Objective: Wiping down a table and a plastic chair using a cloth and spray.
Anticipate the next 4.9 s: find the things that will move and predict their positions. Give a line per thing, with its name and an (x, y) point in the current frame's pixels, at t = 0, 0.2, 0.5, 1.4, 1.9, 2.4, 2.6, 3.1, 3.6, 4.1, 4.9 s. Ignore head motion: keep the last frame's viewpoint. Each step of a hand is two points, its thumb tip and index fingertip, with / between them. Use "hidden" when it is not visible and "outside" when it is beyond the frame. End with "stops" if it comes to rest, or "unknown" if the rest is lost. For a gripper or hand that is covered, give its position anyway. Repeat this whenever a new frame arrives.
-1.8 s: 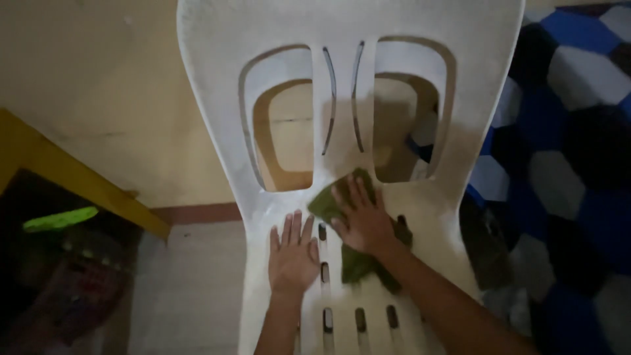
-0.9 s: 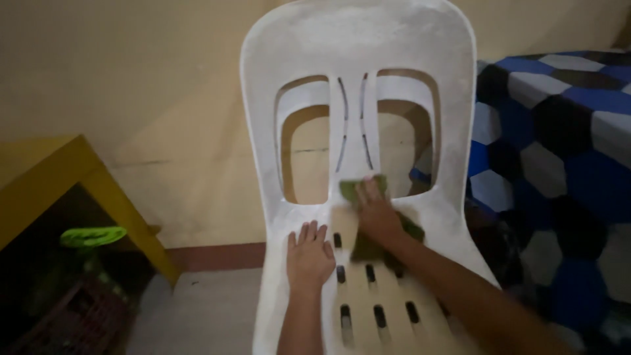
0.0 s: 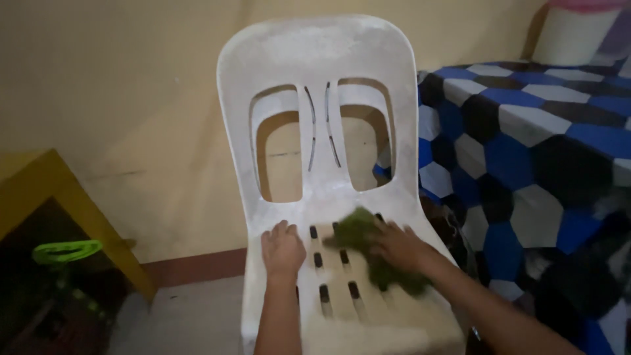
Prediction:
green cloth: (375, 248) (373, 232) (340, 303) (371, 251) (331, 225) (306, 219) (302, 211) (297, 221) (300, 225) (306, 230) (295, 220)
left hand: (295, 239)/(292, 232) (285, 248)/(257, 248) (277, 248)/(245, 256) (283, 245)/(253, 249) (262, 235)/(252, 247) (260, 235)/(252, 250) stops
right hand: (376, 254)/(369, 237) (360, 244)/(359, 228) (350, 321)/(339, 309) (366, 254)/(360, 243) (328, 237)/(323, 229) (296, 226)/(296, 209) (291, 221)/(293, 201) (296, 238)/(296, 234) (287, 230)/(291, 229) (293, 243)/(290, 240) (287, 235)/(287, 232)

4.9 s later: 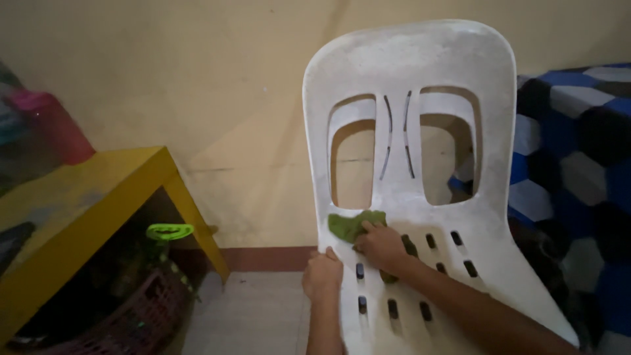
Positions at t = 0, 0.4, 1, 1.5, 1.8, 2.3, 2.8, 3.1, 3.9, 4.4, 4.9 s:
green cloth: (369, 239) (370, 241) (367, 259) (371, 265) (371, 261) (377, 288) (374, 297) (376, 293) (395, 300) (400, 284) (374, 233)
right hand: (360, 253)/(360, 251) (362, 251)/(364, 250) (371, 284)/(369, 282) (368, 287)/(368, 288) (366, 277)/(368, 274) (369, 314)/(371, 312) (373, 324)/(377, 318) (373, 322)/(372, 314) (403, 328)/(402, 325) (397, 318)/(381, 284) (363, 244)/(354, 225)

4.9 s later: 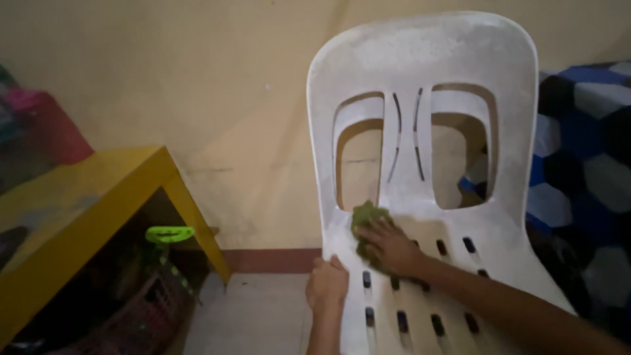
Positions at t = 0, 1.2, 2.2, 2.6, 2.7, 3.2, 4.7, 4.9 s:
green cloth: (377, 237) (385, 233) (456, 250) (492, 236) (472, 217) (503, 268) (448, 214) (438, 256)
right hand: (366, 248)/(357, 228) (372, 260)/(369, 243) (444, 282)/(440, 266) (473, 265)/(471, 245) (458, 243)/(453, 219) (484, 302)/(483, 273) (428, 242)/(428, 210) (418, 276)/(418, 250)

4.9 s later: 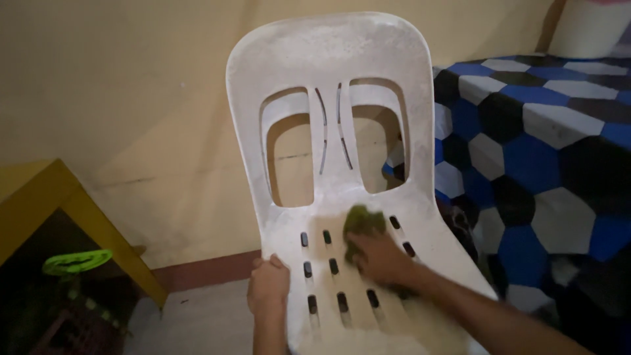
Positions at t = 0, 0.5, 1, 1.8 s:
green cloth: (369, 239) (352, 250) (343, 261) (309, 242)
right hand: (352, 260)/(351, 236) (336, 273)/(325, 243) (328, 286)/(323, 265) (298, 262)/(293, 240)

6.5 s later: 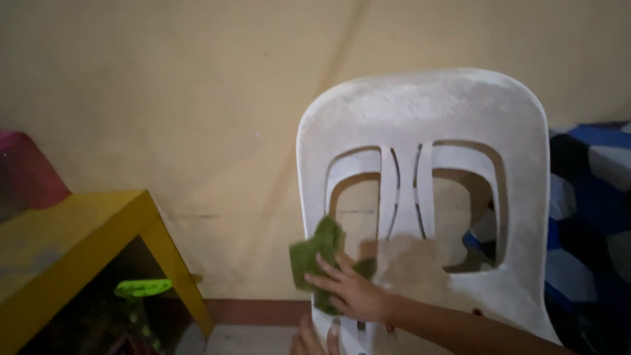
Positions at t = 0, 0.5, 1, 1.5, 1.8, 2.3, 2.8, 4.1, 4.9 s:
green cloth: (325, 264) (403, 111) (399, 201) (430, 123) (427, 130) (407, 242) (352, 262) (432, 173) (474, 107)
left hand: (331, 328)/(305, 316) (322, 228)/(314, 226) (325, 241)/(316, 234) (330, 250)/(324, 248) (331, 249)/(324, 248) (330, 250)/(324, 247) (328, 253)/(325, 245) (330, 254)/(324, 249) (331, 258)/(324, 252)
right hand: (334, 300)/(306, 276) (406, 124)/(403, 90) (385, 221)/(371, 204) (443, 131)/(436, 101) (408, 149)/(413, 119) (418, 265)/(402, 261) (345, 280)/(340, 258) (387, 178)/(399, 144) (464, 110)/(477, 79)

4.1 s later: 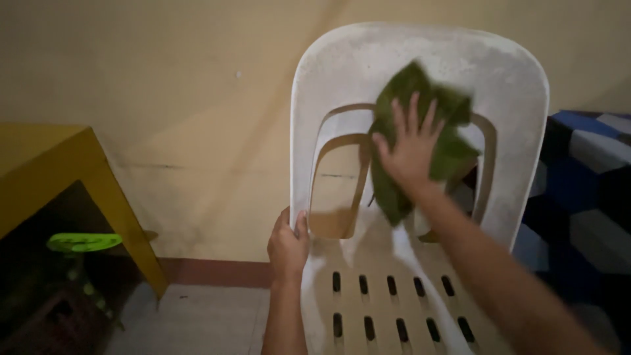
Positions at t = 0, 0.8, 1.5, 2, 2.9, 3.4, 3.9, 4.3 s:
green cloth: (418, 138) (478, 68) (335, 89) (478, 82) (497, 185) (496, 219) (482, 264) (548, 188)
right hand: (370, 139)/(389, 102) (467, 70)/(488, 35) (305, 70)/(301, 37) (473, 38)/(487, 6) (528, 151)/(557, 150) (514, 193)/(543, 192) (498, 242)/(529, 240) (542, 159)/(562, 136)

